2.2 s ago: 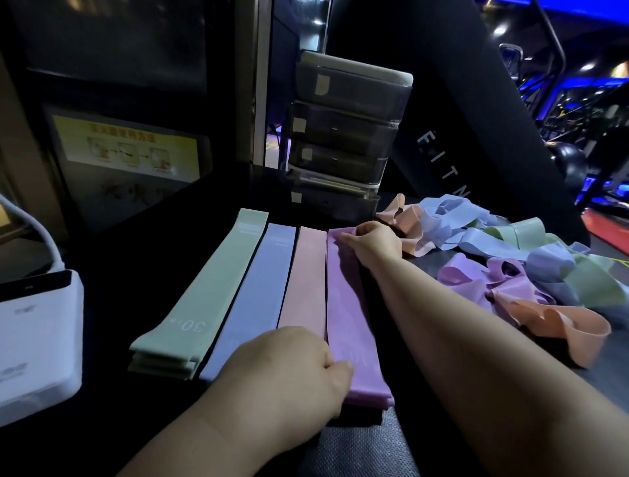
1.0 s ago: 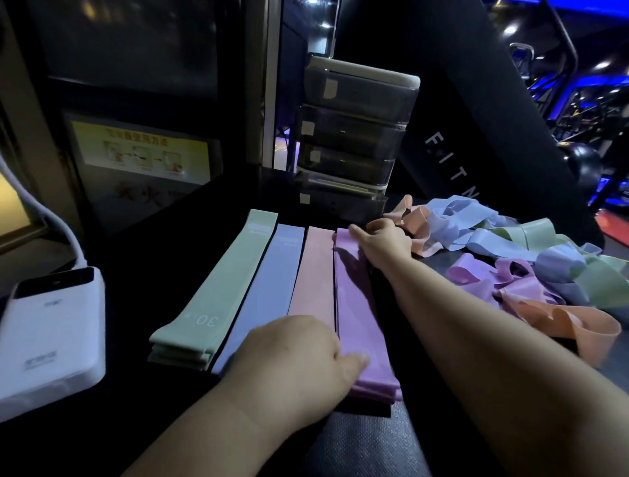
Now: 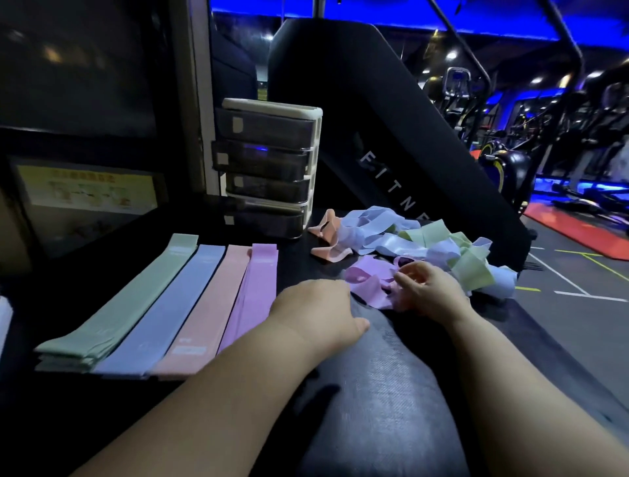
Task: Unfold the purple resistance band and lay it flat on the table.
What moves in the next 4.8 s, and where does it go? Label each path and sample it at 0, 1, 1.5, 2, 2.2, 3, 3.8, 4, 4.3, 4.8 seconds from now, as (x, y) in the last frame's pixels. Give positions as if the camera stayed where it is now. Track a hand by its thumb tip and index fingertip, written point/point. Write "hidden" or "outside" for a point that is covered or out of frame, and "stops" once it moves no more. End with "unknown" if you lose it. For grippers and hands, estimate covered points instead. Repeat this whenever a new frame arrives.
purple resistance band: (370, 280) (387, 272) (384, 269) (393, 253) (389, 256) (382, 276) (418, 285) (425, 295) (412, 290) (390, 307)
left hand: (365, 311)/(342, 307) (373, 266)/(372, 273) (373, 254)/(382, 249) (370, 258)/(376, 264) (362, 255)/(378, 252) (359, 244)/(374, 244) (410, 273)/(412, 279) (424, 290)/(421, 283) (419, 290)/(401, 276) (385, 269)/(405, 261)
right hand: (394, 274)/(397, 275) (456, 257)/(456, 250) (385, 258)/(382, 253) (415, 243)/(414, 250) (402, 261)/(398, 254) (384, 277)/(386, 272) (446, 222)/(445, 226) (467, 221)/(465, 223) (435, 234)/(429, 234) (405, 246)/(428, 259)

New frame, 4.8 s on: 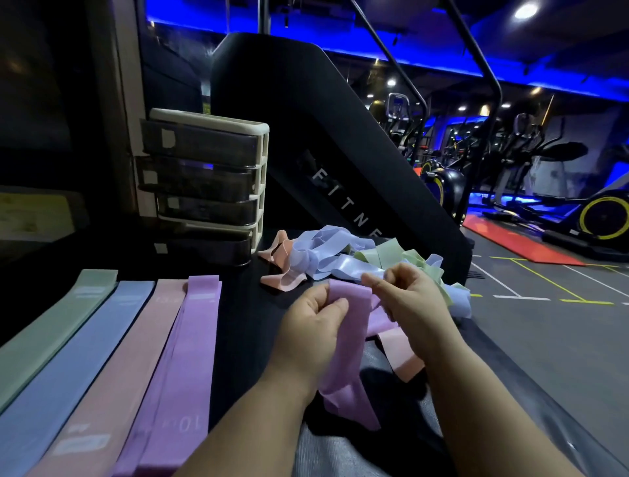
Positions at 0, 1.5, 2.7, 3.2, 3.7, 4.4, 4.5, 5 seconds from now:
purple resistance band: (349, 344) (371, 333) (411, 311) (400, 305) (394, 300) (370, 298) (374, 294) (312, 313)
left hand: (341, 304)/(363, 294) (346, 312)/(351, 310) (321, 335)/(330, 336) (328, 328)/(329, 324) (326, 318)/(331, 325) (302, 281)/(315, 281) (299, 277)/(303, 271) (217, 326)/(232, 315)
right hand: (361, 274)/(386, 288) (406, 252)/(406, 261) (496, 289)/(495, 266) (484, 274)/(479, 259) (472, 268)/(476, 257) (479, 258)/(464, 266) (469, 257)/(465, 271) (408, 280)/(419, 253)

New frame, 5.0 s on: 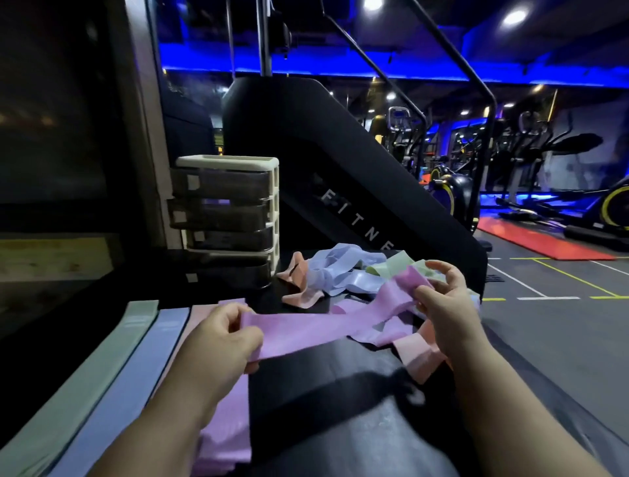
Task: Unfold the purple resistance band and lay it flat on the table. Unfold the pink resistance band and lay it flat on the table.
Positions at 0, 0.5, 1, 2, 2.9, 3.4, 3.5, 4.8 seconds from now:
purple resistance band: (329, 326) (281, 373) (227, 362) (222, 379) (218, 372) (218, 376) stops
pink resistance band: (421, 352) (421, 352) (421, 352) (421, 352) (421, 352) (421, 352) (421, 352) (434, 365)
left hand: (249, 342)/(261, 332) (191, 421)/(209, 392) (190, 407)/(180, 392) (216, 416)/(200, 419) (220, 443)/(218, 424) (221, 468)/(213, 437) (224, 466)/(209, 439) (413, 353)/(388, 337)
right hand: (414, 290)/(422, 264) (353, 300)/(343, 293) (256, 285)/(242, 273) (234, 317)/(230, 304) (233, 318)/(228, 308) (235, 313)/(234, 301) (238, 310)/(238, 296) (424, 332)/(428, 343)

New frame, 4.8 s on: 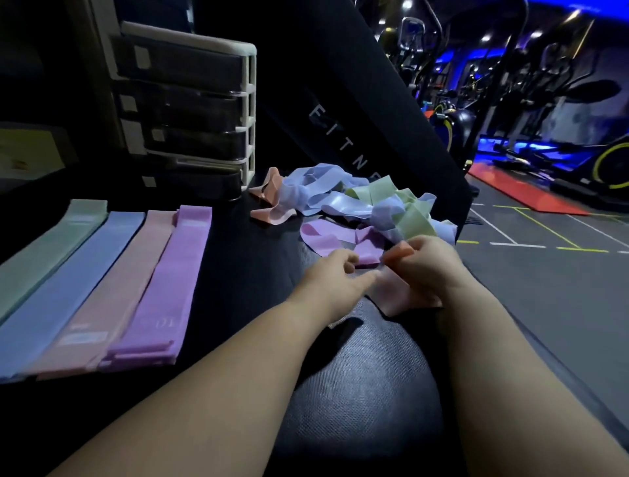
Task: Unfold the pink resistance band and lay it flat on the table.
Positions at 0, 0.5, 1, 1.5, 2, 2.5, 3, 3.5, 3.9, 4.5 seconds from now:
pink resistance band: (398, 285) (314, 219) (304, 211) (330, 209) (318, 235) (313, 236) (309, 228) (353, 211) (359, 221) (329, 226)
left hand: (379, 272)/(357, 256) (301, 219)/(308, 214) (271, 201)/(277, 203) (302, 204)/(291, 216) (328, 217)/(331, 216) (328, 207)/(328, 203) (318, 208)/(320, 209) (356, 248)/(347, 251) (342, 240)/(339, 244) (317, 239)/(341, 228)
right hand: (394, 255)/(396, 266) (312, 187)/(308, 193) (341, 187)/(340, 196) (372, 179)/(367, 193) (324, 174)/(330, 210) (323, 188)/(317, 188) (321, 193)/(314, 191) (388, 169)/(378, 166) (402, 189)/(393, 187) (342, 211)/(333, 211)

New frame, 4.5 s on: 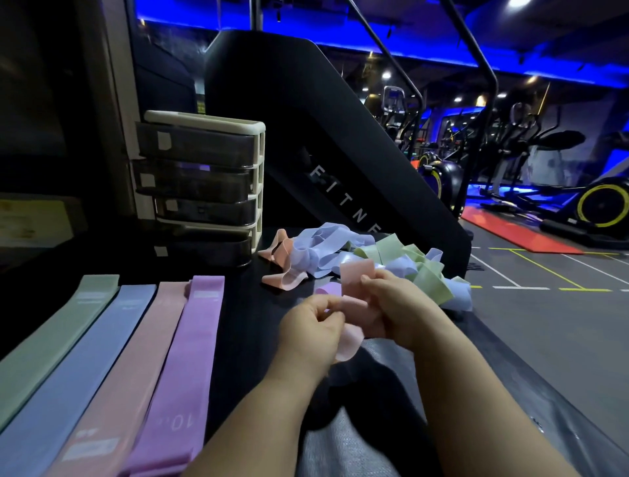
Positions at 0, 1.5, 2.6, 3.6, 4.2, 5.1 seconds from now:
pink resistance band: (356, 305) (379, 285) (389, 282) (366, 284) (384, 297) (325, 355)
left hand: (338, 312)/(364, 301) (353, 294)/(337, 306) (386, 318)/(383, 307) (329, 306)/(329, 285) (337, 322)/(336, 317) (266, 406)/(273, 402)
right hand: (359, 279)/(350, 280) (402, 263)/(397, 259) (412, 262)/(410, 258) (407, 263)/(405, 255) (426, 267)/(418, 259) (386, 270)/(373, 260)

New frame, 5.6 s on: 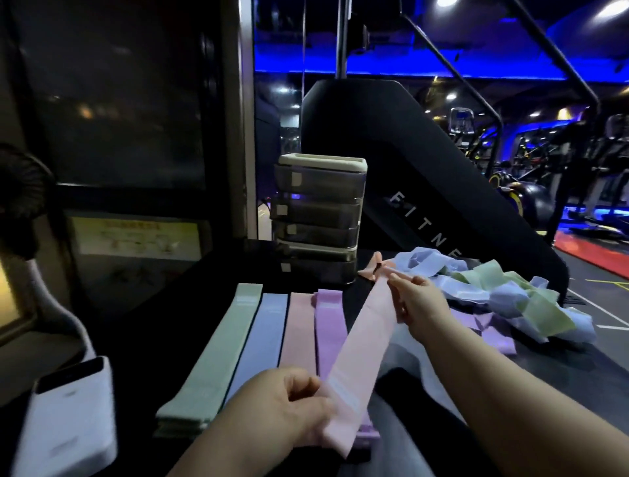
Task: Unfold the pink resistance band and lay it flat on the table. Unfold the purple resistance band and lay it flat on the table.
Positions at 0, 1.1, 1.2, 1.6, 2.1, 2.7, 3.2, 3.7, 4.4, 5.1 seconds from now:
pink resistance band: (361, 356) (305, 363) (305, 363) (307, 368) (306, 370) (293, 364) (309, 359) stops
purple resistance band: (486, 329) (486, 329) (486, 329) (486, 329) (486, 329) (486, 329) (486, 329) (464, 325) (458, 327) (461, 315)
left hand: (333, 401)/(334, 410) (288, 387)/(265, 394) (290, 389)/(265, 395) (295, 394)/(272, 394) (290, 390)/(272, 393) (288, 380)/(269, 383) (323, 352)/(298, 357) (462, 343)/(444, 327) (435, 311)/(435, 323) (434, 286)/(430, 284)
right hand: (388, 276)/(383, 279) (304, 287)/(312, 285) (302, 286)/(310, 286) (298, 290)/(310, 291) (295, 295)/(311, 285) (306, 285)/(317, 281) (404, 308)/(408, 306) (467, 335)/(480, 320) (456, 314)/(464, 318) (459, 330)/(460, 287)

